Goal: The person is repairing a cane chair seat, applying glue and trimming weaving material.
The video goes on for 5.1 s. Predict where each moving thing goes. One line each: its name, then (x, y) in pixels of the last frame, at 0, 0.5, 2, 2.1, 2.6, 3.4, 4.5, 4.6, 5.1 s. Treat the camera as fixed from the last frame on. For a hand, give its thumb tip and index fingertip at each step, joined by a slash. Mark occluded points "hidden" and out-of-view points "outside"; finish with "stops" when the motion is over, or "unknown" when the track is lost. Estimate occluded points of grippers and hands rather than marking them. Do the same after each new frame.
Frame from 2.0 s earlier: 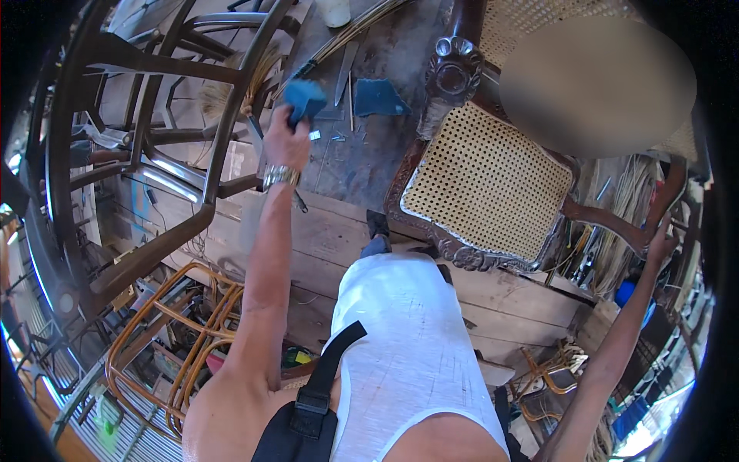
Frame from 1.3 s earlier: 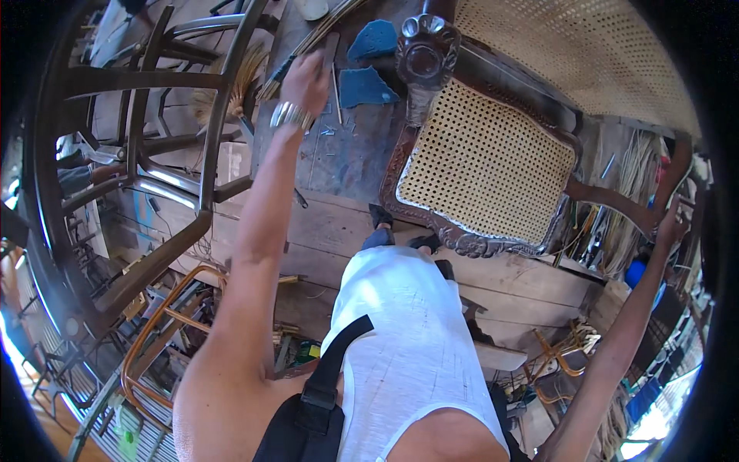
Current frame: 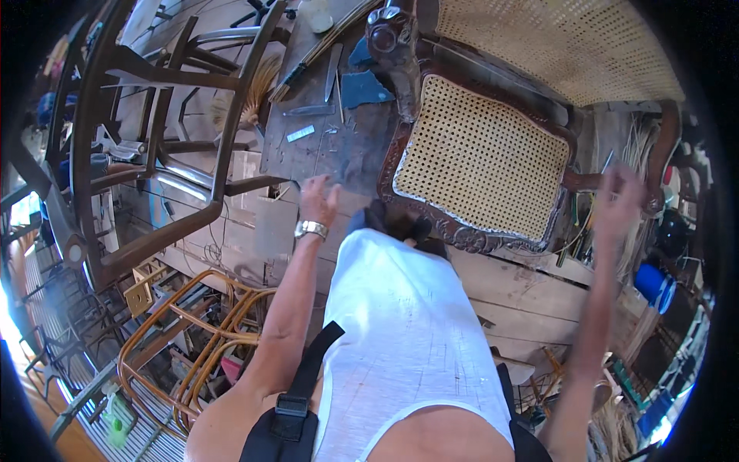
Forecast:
flat rectangular metal strip: (300, 133) (297, 131) (304, 163) (307, 163) (299, 168) (306, 166) (295, 172) stops
small shiny cutter blade: (331, 131) (331, 131) (337, 164) (338, 162) (337, 157) (336, 168) (329, 174) stops
left hand: (336, 186)/(328, 176) (302, 148)/(296, 136) (318, 167)/(312, 169) (321, 166)/(312, 169) (315, 168)/(312, 166) (321, 169)/(325, 169) (316, 169)/(313, 171) stops
right hand: (601, 176)/(612, 168) (349, 161)/(368, 141) (338, 162)/(344, 163) (339, 164)/(345, 165) (337, 161)/(343, 161) (336, 169)/(340, 169) (329, 172)/(336, 173) stops

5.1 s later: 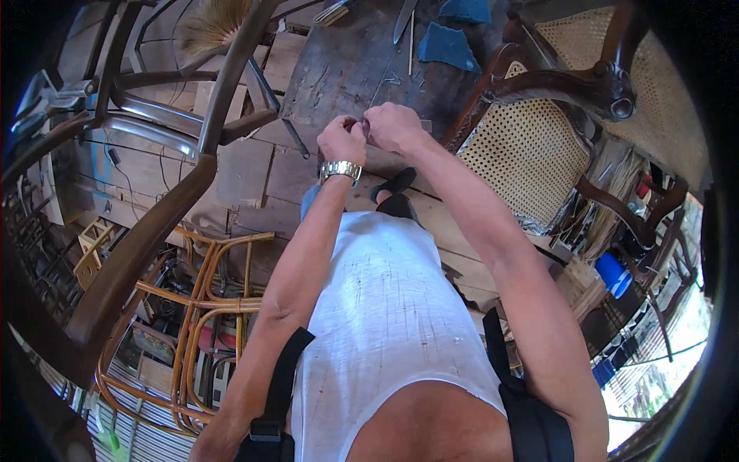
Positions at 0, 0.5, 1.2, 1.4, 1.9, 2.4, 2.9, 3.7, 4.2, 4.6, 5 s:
flat rectangular metal strip: (346, 129) (342, 132) (350, 126) (363, 116) (365, 117) (366, 117) (366, 116) (357, 123) hidden hidden hidden
small shiny cutter blade: (365, 122) (372, 109) (398, 100) (389, 109) (380, 117) (380, 117) (379, 114) (377, 115) (361, 99) (367, 104) (373, 108)
left hand: (356, 123)/(351, 121) (344, 132)/(340, 128) (361, 123)/(358, 121) (370, 115)/(361, 113) (368, 115)/(359, 113) (369, 116)/(361, 113) (370, 115)/(362, 113) (365, 122)/(360, 119) (359, 115)/(352, 116) (359, 114)/(351, 113) (328, 79)/(324, 74)
right hand: (371, 130)/(372, 128) (376, 118)/(377, 119) (402, 101)/(398, 105) (396, 115)/(396, 116) (386, 118)/(389, 119) (387, 120)/(389, 119) (389, 121)/(387, 119) (384, 124)/(385, 121) (376, 113)/(377, 111) (378, 119)/(377, 115) (376, 117)/(379, 117)

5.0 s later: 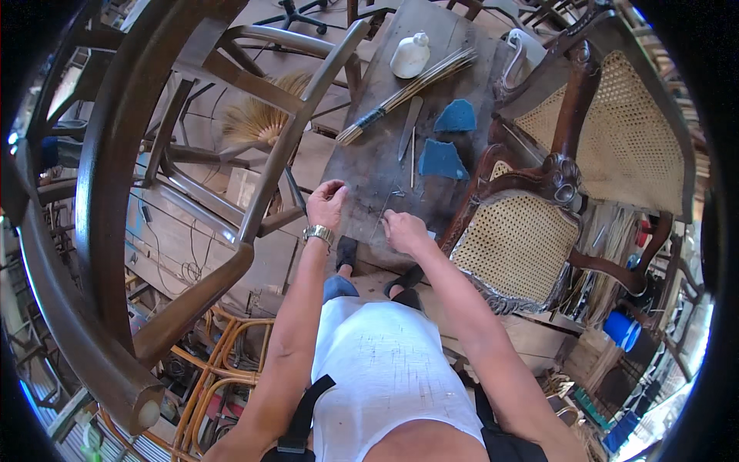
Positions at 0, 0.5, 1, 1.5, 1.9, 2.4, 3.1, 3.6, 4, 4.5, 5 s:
left hand: (347, 190)/(344, 184) (371, 225)/(371, 223) (380, 220)/(377, 219) (380, 221)/(376, 220) (380, 222)/(377, 220) (382, 223)/(379, 221) (383, 223)/(380, 222) (384, 222)/(379, 220) (389, 221)/(385, 218) stops
right hand: (385, 223)/(388, 222) (399, 221)/(402, 222) (400, 222)/(404, 223) unknown

